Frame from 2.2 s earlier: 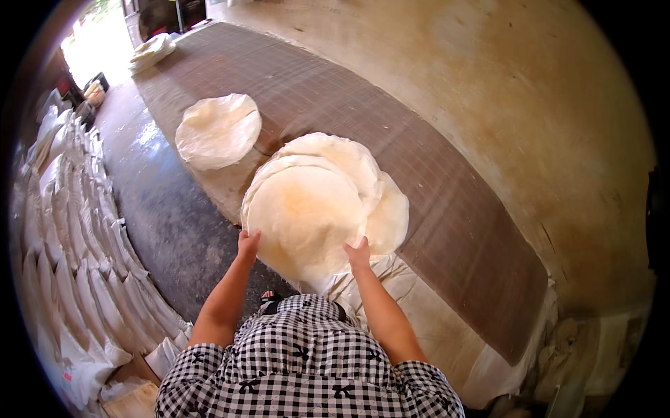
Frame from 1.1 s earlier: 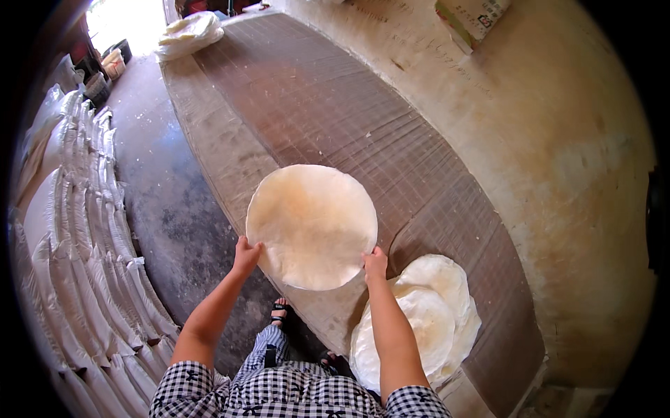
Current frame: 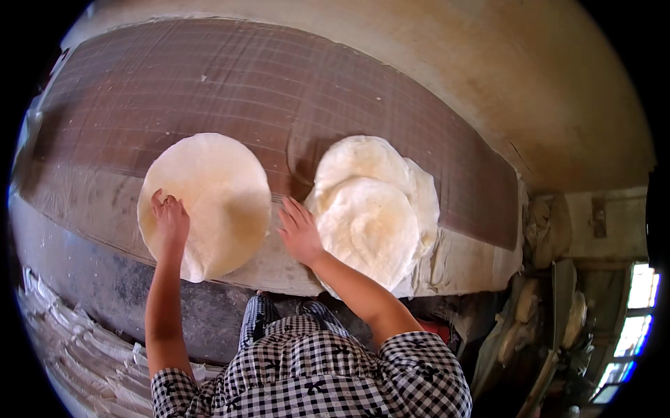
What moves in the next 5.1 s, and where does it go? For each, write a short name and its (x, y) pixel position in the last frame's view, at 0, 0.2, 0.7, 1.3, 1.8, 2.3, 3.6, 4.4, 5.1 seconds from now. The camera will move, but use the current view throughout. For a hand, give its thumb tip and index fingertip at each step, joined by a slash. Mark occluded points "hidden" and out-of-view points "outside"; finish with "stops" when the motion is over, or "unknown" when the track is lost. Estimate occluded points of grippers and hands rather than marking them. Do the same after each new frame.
round thin dough sheet: (365, 232) (365, 232) (363, 238) (389, 240) (406, 245) (435, 228) (348, 236) (350, 234) (206, 196)
left hand: (182, 202)/(177, 204) (282, 240)/(280, 239) (307, 222)/(301, 220) (357, 241)/(354, 234) (316, 233)/(310, 223) (296, 239)/(286, 227) (275, 232)/(276, 231) (298, 230)/(292, 231) (145, 224)/(139, 230)
right hand: (283, 231)/(283, 209) (333, 279)/(345, 257) (359, 286)/(359, 273) (369, 237)/(372, 242) (433, 250)/(431, 251) (412, 281)/(408, 274) (383, 274)/(379, 261) (393, 251)/(395, 251) (275, 189)/(280, 182)

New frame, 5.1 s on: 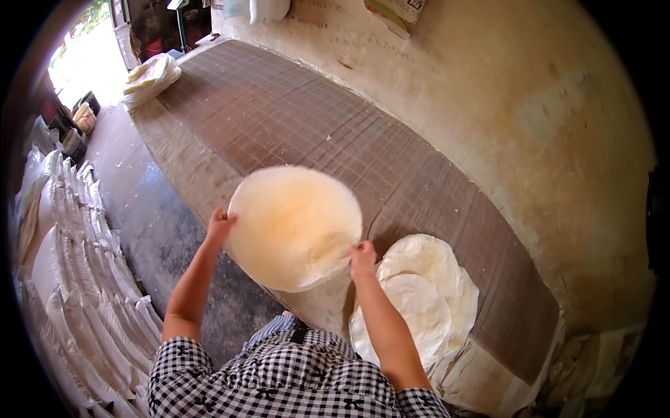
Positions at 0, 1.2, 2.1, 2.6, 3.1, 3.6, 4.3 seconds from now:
round thin dough sheet: (403, 319) (403, 319) (408, 326) (422, 331) (479, 346) (398, 321) (394, 320)
left hand: (237, 218)/(229, 219) (313, 271)/(291, 258) (360, 309)/(363, 303) (357, 305)/(350, 296) (347, 311)/(342, 296) (346, 293)/(345, 293) (351, 301)/(344, 299)
right hand: (350, 249)/(356, 245) (361, 350)/(381, 335) (372, 316)/(380, 312) (444, 335)/(442, 338) (468, 361)/(469, 352) (386, 368)/(385, 360) (419, 350)/(424, 352)

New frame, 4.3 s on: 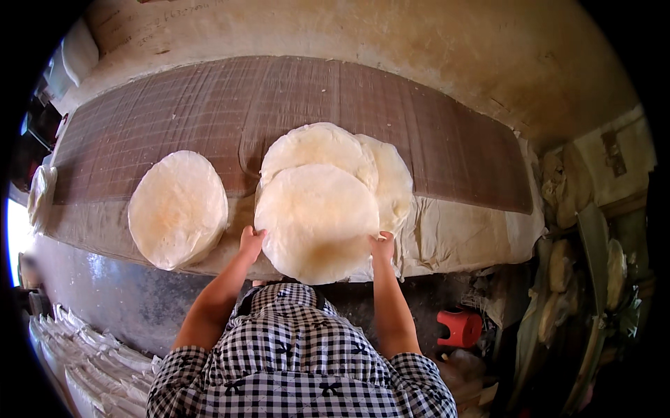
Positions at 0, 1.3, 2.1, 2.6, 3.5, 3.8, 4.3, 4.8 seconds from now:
round thin dough sheet: (317, 223) (317, 203) (187, 209) (180, 208) stops
round thin dough sheet: (317, 148) (317, 148) (317, 148) (317, 148) (317, 148) (303, 172) (301, 157) (285, 168)
left hand: (267, 230)/(259, 233) (256, 206)/(249, 208) (159, 248)/(155, 255) (184, 235)/(180, 239) (207, 240)/(200, 241) (204, 237)/(199, 232) (273, 192)/(274, 195) (264, 167)/(278, 159)
right hand: (369, 237)/(378, 235) (374, 203)/(376, 200) (229, 185)/(232, 179) (206, 264)/(198, 240) (304, 218)/(304, 204) (324, 180)/(326, 181) (343, 143)/(355, 147) (342, 217)/(329, 206)

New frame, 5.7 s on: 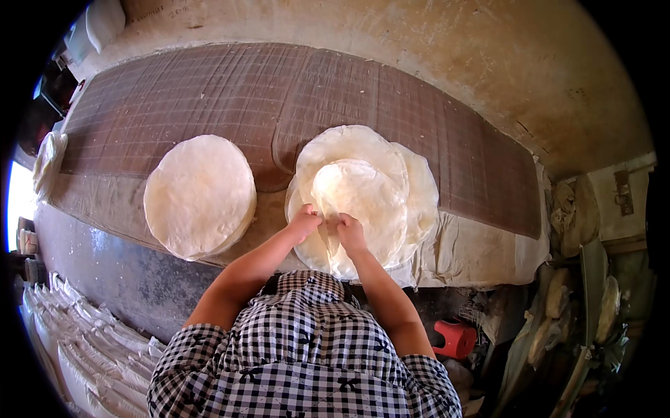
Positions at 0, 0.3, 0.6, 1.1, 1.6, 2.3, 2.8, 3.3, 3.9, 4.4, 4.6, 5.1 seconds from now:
round thin dough sheet: (354, 212) (363, 211) (388, 200) (368, 219) (424, 228) (465, 252) (427, 150) (341, 196) (344, 199) (346, 199) (342, 182) (202, 194)
round thin dough sheet: hidden hidden hidden (323, 213) (350, 204) (355, 209) (338, 203) hidden hidden hidden hidden hidden
left hand: (325, 218)/(321, 214) (314, 216)/(309, 210) (325, 208)/(314, 209) (341, 202)/(329, 190) (337, 191)/(329, 183) (307, 191)/(298, 188) (292, 202)/(289, 200) (281, 205)/(277, 199) (299, 212)/(295, 203) (300, 196)/(298, 194) (283, 174)/(275, 167) (161, 221)/(155, 226)
right hand: (336, 221)/(335, 220) (355, 216)/(357, 215) (401, 212)/(400, 207) (360, 230)/(364, 227) (445, 231)/(445, 227) (505, 263)/(504, 262) (441, 217)/(436, 202) (388, 227)/(382, 215) (386, 224)/(390, 226) (391, 224)/(403, 203) (394, 201)/(393, 176) (255, 187)/(247, 166)

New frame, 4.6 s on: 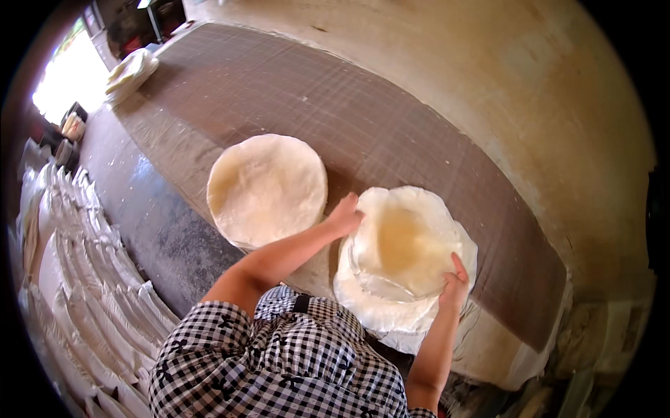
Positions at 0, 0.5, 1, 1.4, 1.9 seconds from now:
round thin dough sheet: (406, 242) (273, 191) stops
round thin dough sheet: hidden (411, 236) (411, 236) (411, 236) (432, 235)
left hand: (359, 212)/(354, 202) (222, 195)/(214, 195) (236, 202)/(227, 200) (281, 231)/(270, 228) (381, 242)/(373, 243)
right hand: (441, 277)/(449, 255) (325, 210)/(327, 188) (321, 219)/(324, 200) (373, 269)/(386, 256) (422, 256)/(421, 260)

